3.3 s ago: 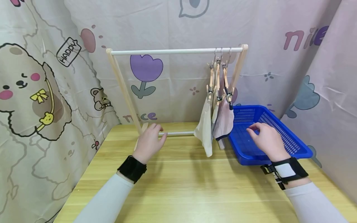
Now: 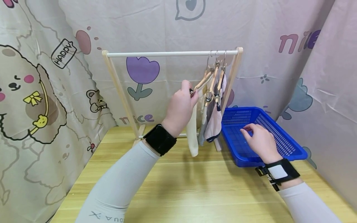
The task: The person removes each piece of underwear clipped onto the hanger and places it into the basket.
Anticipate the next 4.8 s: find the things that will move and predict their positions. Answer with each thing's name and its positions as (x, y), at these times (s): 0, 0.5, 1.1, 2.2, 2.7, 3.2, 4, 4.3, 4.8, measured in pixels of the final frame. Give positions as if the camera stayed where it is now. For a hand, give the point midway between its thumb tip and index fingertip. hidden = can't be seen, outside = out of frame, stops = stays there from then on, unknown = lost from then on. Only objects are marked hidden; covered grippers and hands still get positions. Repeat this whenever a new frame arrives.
wooden clip hanger: (204, 79) (199, 72) (189, 76) (177, 89) (167, 96) (162, 101) (165, 107) (165, 108) (168, 113)
cream underwear: (193, 124) (193, 112) (188, 113) (177, 124) (172, 126) (168, 130) (168, 134) (168, 137) (169, 142)
left hand: (196, 89) (189, 86) (176, 93) (155, 117) (143, 124) (133, 131) (131, 133) (128, 133) (128, 137)
right hand: (248, 131) (247, 130) (248, 130) (248, 130) (248, 131) (248, 131) (255, 125) (262, 115) (268, 105)

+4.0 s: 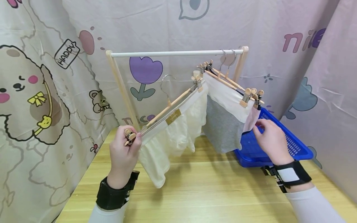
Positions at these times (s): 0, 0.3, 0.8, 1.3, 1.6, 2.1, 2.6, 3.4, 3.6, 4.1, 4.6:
wooden clip hanger: (170, 107) (169, 109) (173, 113) (182, 122) (184, 125) (188, 129) (193, 133) (194, 134) (192, 134) (190, 134) (188, 133)
cream underwear: (173, 134) (173, 138) (174, 142) (180, 150) (182, 153) (183, 156) (186, 161) (188, 163) (188, 163) (191, 165) (194, 159)
left hand: (137, 134) (133, 134) (134, 137) (141, 142) (143, 143) (145, 143) (148, 145) (149, 143) (149, 142) (149, 139) (152, 131)
right hand: (260, 124) (268, 115) (274, 104) (279, 98) (267, 106) (236, 124) (234, 116) (237, 124) (237, 124) stops

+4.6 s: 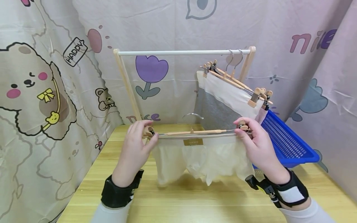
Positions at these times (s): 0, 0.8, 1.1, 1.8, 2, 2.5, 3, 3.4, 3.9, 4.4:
wooden clip hanger: (192, 133) (187, 138) (185, 139) stops
left hand: (157, 130) (192, 141) (193, 142) (190, 141) stops
right hand: (240, 126) (231, 133) (229, 135) (225, 136) stops

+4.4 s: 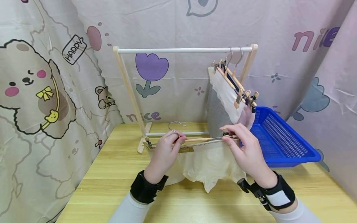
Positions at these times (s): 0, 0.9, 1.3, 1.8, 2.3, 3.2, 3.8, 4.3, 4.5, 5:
wooden clip hanger: (183, 139) (184, 140) (184, 140) (185, 141) (185, 140) (187, 142) (187, 141) (187, 142) (188, 144) (190, 147)
cream underwear: (200, 163) (201, 164) (200, 164) (201, 164) (201, 164) (196, 178) (195, 178) (195, 178) (193, 178) (191, 178)
left hand: (189, 140) (189, 140) (189, 140) (190, 141) (191, 141) (192, 142) (191, 142) (192, 143) (194, 144) (196, 148)
right hand: (226, 134) (227, 135) (227, 135) (227, 135) (228, 135) (228, 136) (228, 135) (221, 135) (208, 147) (197, 152)

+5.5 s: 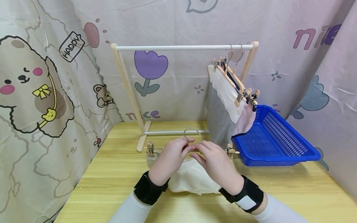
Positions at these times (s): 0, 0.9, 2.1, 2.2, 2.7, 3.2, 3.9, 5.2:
wooden clip hanger: (191, 149) (195, 150) (201, 145) stops
cream underwear: (190, 178) (190, 177) (185, 174) (185, 174) (185, 174) (185, 175) (182, 184) (182, 184)
left hand: (198, 149) (196, 144) (169, 132) stops
right hand: (194, 155) (199, 153) (207, 148) stops

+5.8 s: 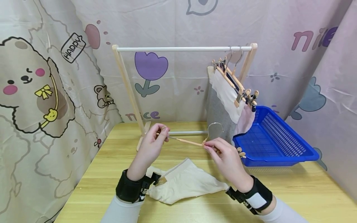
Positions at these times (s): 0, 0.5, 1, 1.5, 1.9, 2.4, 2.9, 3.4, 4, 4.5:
wooden clip hanger: (202, 145) (202, 145) (202, 145) (202, 146) (203, 146) (204, 146) (204, 145) (198, 140) (179, 128) (164, 110)
left hand: (170, 131) (170, 131) (169, 133) (168, 135) (171, 137) (171, 139) (170, 137) (160, 131) (136, 123) (122, 117)
right hand: (209, 149) (208, 149) (209, 150) (208, 150) (209, 151) (209, 150) (210, 149) (209, 152) (199, 162) (187, 168)

